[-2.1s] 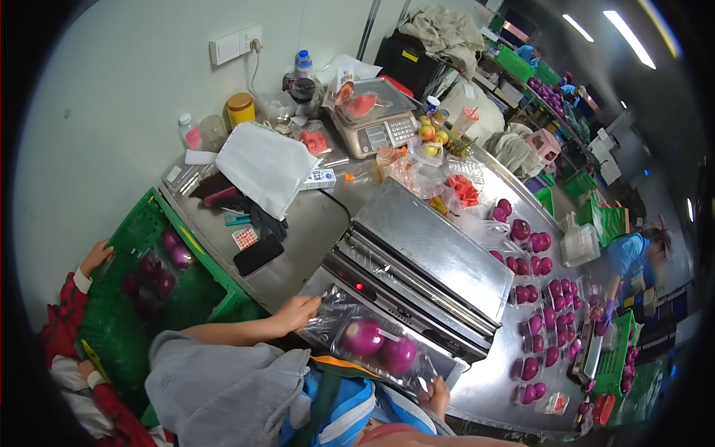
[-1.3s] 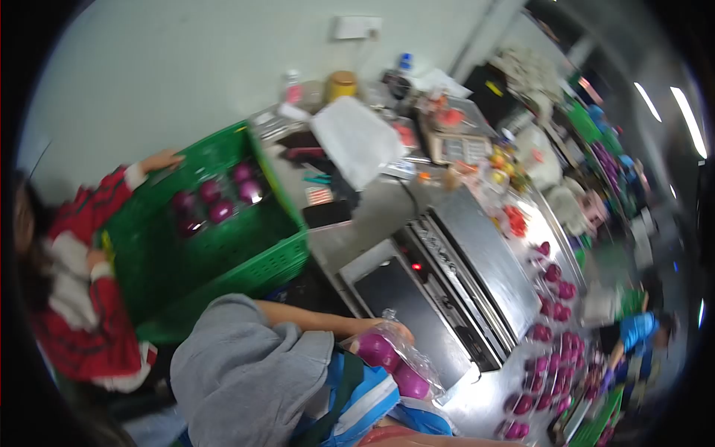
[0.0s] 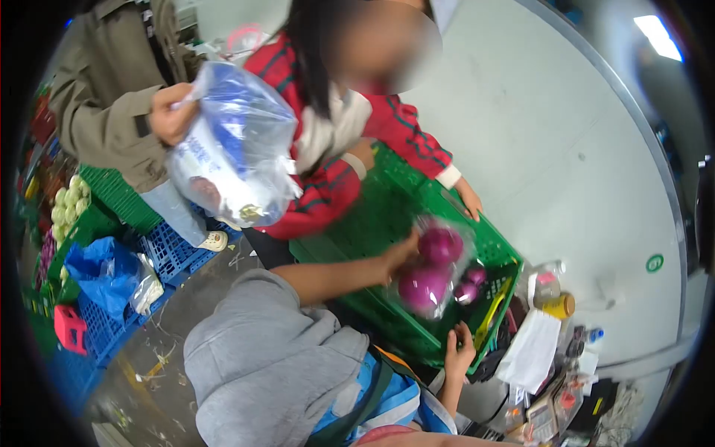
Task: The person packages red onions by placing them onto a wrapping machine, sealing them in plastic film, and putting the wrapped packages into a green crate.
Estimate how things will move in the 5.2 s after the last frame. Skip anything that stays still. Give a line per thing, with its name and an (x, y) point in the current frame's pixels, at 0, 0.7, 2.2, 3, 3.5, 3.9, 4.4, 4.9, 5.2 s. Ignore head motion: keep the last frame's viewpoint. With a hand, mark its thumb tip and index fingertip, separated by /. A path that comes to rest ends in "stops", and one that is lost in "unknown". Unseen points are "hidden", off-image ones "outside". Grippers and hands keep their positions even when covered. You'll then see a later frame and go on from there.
clear tray of two red onions: (431, 268) (385, 213) (406, 237) stops
left hand: (414, 228)/(438, 246) (393, 187)/(382, 193) outside outside outside outside outside outside outside
right hand: (453, 333)/(463, 324) (460, 330)/(465, 326) outside outside outside outside outside outside outside

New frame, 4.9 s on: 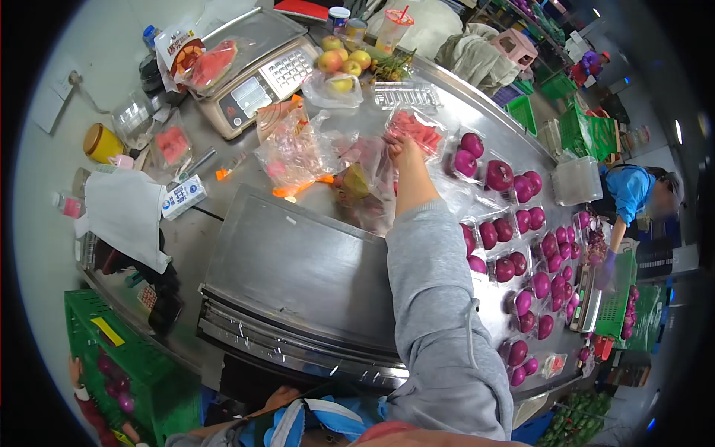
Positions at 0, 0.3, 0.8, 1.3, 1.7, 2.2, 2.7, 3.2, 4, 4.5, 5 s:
clear tray of one red onion: (517, 353) (517, 353) (517, 353) (517, 353) (517, 353) (510, 359) (465, 403) (512, 408) (340, 357) stops
clear tray of watermelon pieces: (416, 132) (414, 134) (396, 118) (381, 119) stops
clear plastic bag of fruit scraps: (366, 182) (360, 181) (357, 176) (375, 163) stops
left hand: (300, 408)/(306, 399) (300, 405)/(306, 395) (301, 408)/(307, 399) (316, 414)/(317, 410) (322, 420)/(325, 420) (452, 435)/(460, 429) (459, 389)/(468, 380) (494, 406)/(502, 388) (216, 339)/(236, 342) (232, 349)/(253, 353) (115, 368)/(144, 383)
right hand: (400, 134)/(401, 137) (383, 129)/(381, 131) (372, 114)/(367, 116) (556, 252)/(542, 268) (508, 373)/(509, 374) (499, 374)/(503, 370) (486, 398)/(494, 387) (538, 396)/(535, 387) (422, 393)/(418, 384) (397, 392)/(382, 383) (556, 417)/(548, 415)

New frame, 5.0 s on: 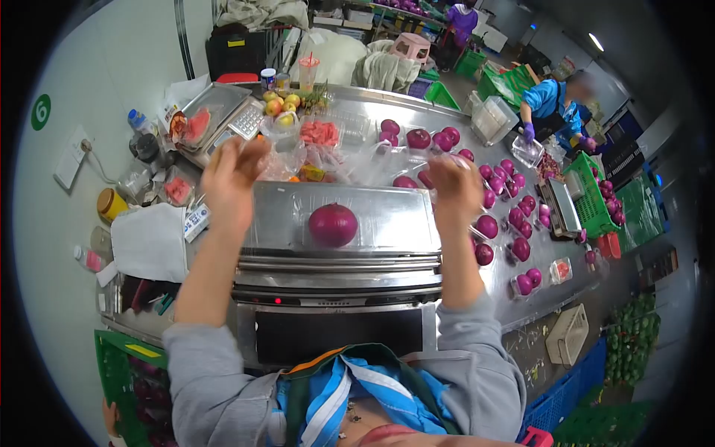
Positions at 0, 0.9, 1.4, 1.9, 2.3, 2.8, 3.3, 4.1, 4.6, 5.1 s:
clear tray of one red onion: (333, 225) (340, 237) (339, 336) (338, 338) (344, 369) (355, 410) (229, 427) outside outside hidden
left hand: (232, 142)/(244, 146) (283, 220)/(292, 200) (294, 313)/(303, 316) (271, 331)/(276, 344) (312, 367)/(310, 376) (358, 412)/(367, 406) outside/(198, 423) outside outside (161, 410)/(164, 408)
right hand: (460, 165)/(450, 164) (392, 200)/(370, 187) (373, 304)/(365, 312) (395, 334)/(390, 343) (369, 369)/(361, 372) (383, 369)/(369, 366) outside/(224, 416) (175, 426)/(165, 413) (173, 422)/(164, 413) (233, 439)/(228, 438)

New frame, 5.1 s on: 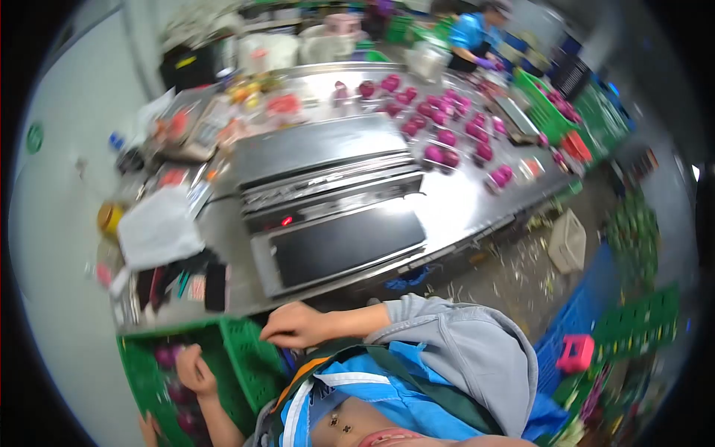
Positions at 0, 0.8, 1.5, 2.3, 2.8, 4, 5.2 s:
clear tray of two red onions: (441, 156) (444, 159) (437, 126) (315, 134) (307, 137) (314, 129) (333, 226)
left hand: (195, 357)/(197, 351) (450, 193)/(447, 185) (421, 131)/(408, 124) (310, 144)/(300, 123) (308, 152)/(299, 130) (263, 80)/(267, 82) (294, 241)/(297, 248)
right hand: (274, 340)/(269, 338) (459, 172)/(460, 167) (458, 141)/(454, 125) (338, 148)/(324, 124) (335, 140)/(320, 132) (357, 64)/(354, 65) (372, 206)/(365, 219)

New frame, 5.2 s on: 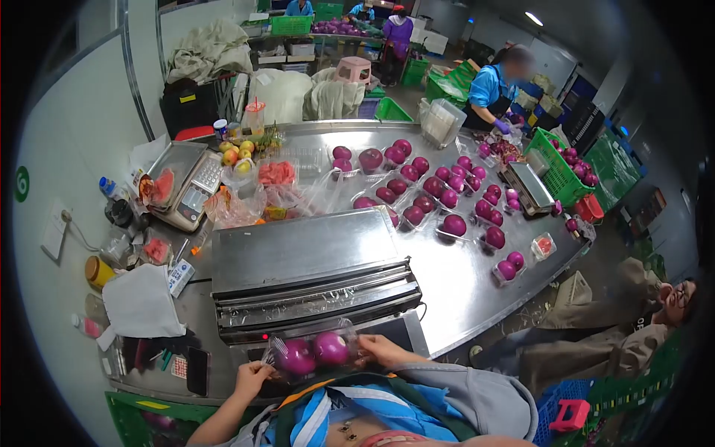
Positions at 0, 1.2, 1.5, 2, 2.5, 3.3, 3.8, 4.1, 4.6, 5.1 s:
clear tray of two red onions: (313, 352) (327, 399) (330, 399) (347, 419) outside (202, 426) (191, 435) stops
clear tray of one red onion: (454, 226) (454, 226) (454, 226) (454, 226) (454, 226) (454, 226) (454, 226) (454, 226) (456, 229) (470, 295)
left hand: (270, 367)/(273, 372) (257, 406)/(264, 419) (309, 397)/(312, 395) (329, 416)/(337, 408) outside (191, 441)/(202, 433) (151, 429)/(158, 424) (274, 404)/(283, 406) (458, 309)/(456, 298) (447, 298)/(452, 284)
right hand: (356, 338)/(348, 347) (397, 378)/(397, 388) (342, 402)/(335, 395) (357, 393)/(339, 392) outside unknown

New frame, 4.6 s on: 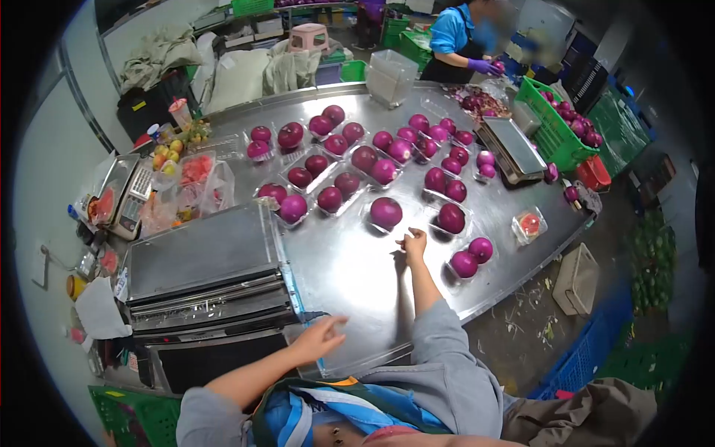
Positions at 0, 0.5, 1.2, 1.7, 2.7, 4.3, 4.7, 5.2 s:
clear tray of one red onion: (385, 213) (384, 309) (159, 274) (144, 274) (144, 277) (198, 434) (169, 436) outside
left hand: (340, 337)/(342, 320) (355, 309)/(365, 290) (139, 285)/(143, 268) (129, 319)/(135, 314) (126, 263)/(138, 257) (163, 422)/(173, 412) (154, 438)/(169, 429) outside
right hand: (406, 236)/(413, 230) (417, 330)/(424, 316) (184, 281)/(190, 268) (208, 310)/(197, 303) (162, 252)/(165, 250) (214, 432)/(213, 419) (167, 437)/(157, 412) (131, 423)/(121, 408)

